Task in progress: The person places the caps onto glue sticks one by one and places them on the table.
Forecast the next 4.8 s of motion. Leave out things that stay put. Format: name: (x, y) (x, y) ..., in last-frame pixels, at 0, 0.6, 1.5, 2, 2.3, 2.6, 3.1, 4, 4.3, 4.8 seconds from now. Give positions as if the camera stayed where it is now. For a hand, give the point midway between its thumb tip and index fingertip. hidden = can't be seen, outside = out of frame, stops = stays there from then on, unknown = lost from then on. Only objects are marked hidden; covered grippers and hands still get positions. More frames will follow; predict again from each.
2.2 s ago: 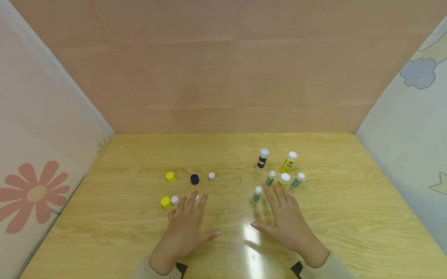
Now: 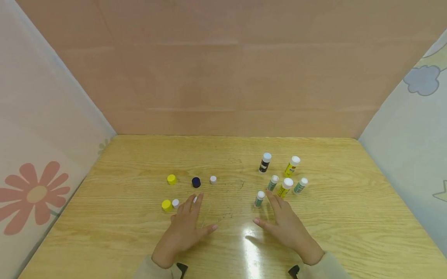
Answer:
small white cap: (196, 200) hidden hidden hidden hidden hidden hidden (197, 212) stops
left hand: (211, 211) (209, 209) (209, 207) (209, 207) (210, 208) (208, 208) (204, 208) (201, 216) (202, 218) (204, 219)

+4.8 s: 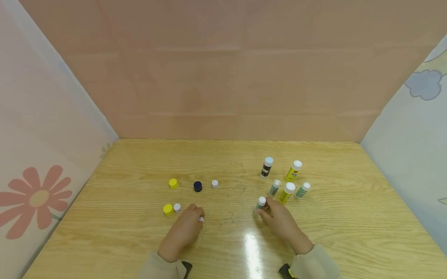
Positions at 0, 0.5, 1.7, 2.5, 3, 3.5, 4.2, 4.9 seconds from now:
small white cap: (201, 219) (202, 221) (207, 220) (216, 218) (219, 221) (220, 221) (223, 220) (227, 220)
green glue stick: (261, 205) (260, 205) (262, 209) (260, 211) (259, 211) (258, 212) (256, 217) (253, 222)
left hand: (206, 224) (208, 226) (212, 222) (220, 220) (223, 224) (224, 224) (226, 224) (229, 224)
right hand: (261, 212) (262, 211) (262, 216) (260, 216) (259, 215) (258, 218) (257, 223) (253, 226)

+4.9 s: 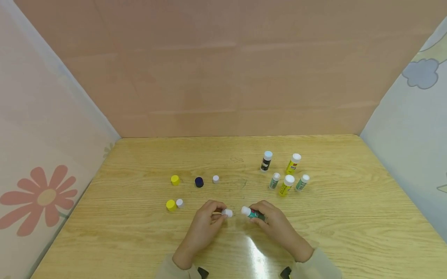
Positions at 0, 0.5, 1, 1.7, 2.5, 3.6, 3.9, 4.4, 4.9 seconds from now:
small white cap: (228, 213) (229, 214) (231, 214) (233, 215) (234, 216) (234, 217) (236, 217) stops
left hand: (230, 216) (232, 218) (233, 217) (236, 217) (235, 219) (236, 220) stops
right hand: (253, 218) (253, 220) (252, 220) (251, 221) (249, 223) (247, 225) stops

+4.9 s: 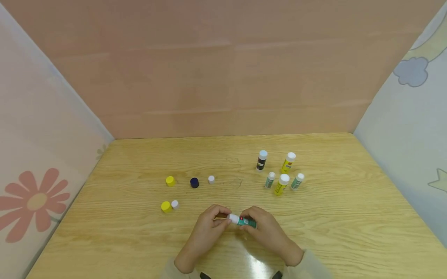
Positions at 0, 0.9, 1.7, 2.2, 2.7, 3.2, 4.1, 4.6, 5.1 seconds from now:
small white cap: (233, 219) (235, 219) (239, 219) (235, 218) (234, 217) (233, 215) (240, 214) (244, 212) (247, 212)
left hand: (235, 220) (236, 221) (241, 222) (237, 220) (235, 218) (232, 219) (226, 218) (218, 217) (209, 216)
right hand: (243, 227) (244, 228) (249, 228) (245, 226) (244, 227) (244, 225) (250, 227) (254, 224) (256, 225)

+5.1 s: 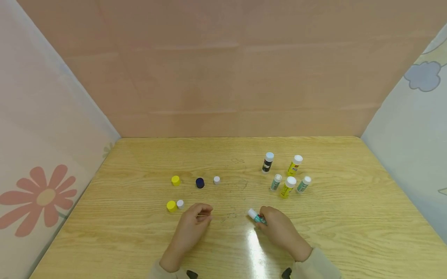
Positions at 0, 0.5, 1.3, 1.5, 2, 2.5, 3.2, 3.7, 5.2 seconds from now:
green glue stick: (259, 219) (260, 220) (261, 220) (261, 220) (262, 220) (263, 219) (263, 219) (262, 219) (267, 224)
left hand: (215, 217) (210, 215) (193, 216) (192, 216) (188, 215) (184, 214) (180, 212) (178, 210) (175, 207)
right hand: (261, 227) (262, 228) (263, 228) (263, 228) (264, 228) (265, 227) (264, 227) (267, 225) (284, 213)

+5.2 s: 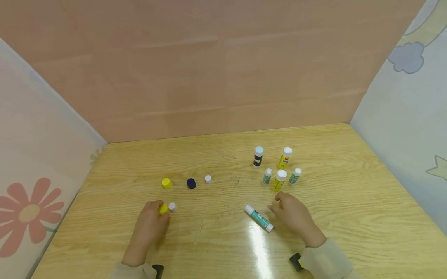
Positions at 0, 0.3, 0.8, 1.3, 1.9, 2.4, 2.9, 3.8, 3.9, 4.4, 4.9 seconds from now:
yellow cap: (163, 209) (163, 209) (163, 209) (164, 212) (163, 216) (164, 219) (164, 222) (170, 225) (170, 225) (172, 227) (176, 228)
left hand: (167, 211) (167, 211) (166, 211) (167, 215) (168, 220) (168, 223) (169, 227) (174, 227) (174, 227) (176, 228) (179, 229)
right hand: (277, 206) (281, 203) (285, 195) (287, 189) (284, 187) stops

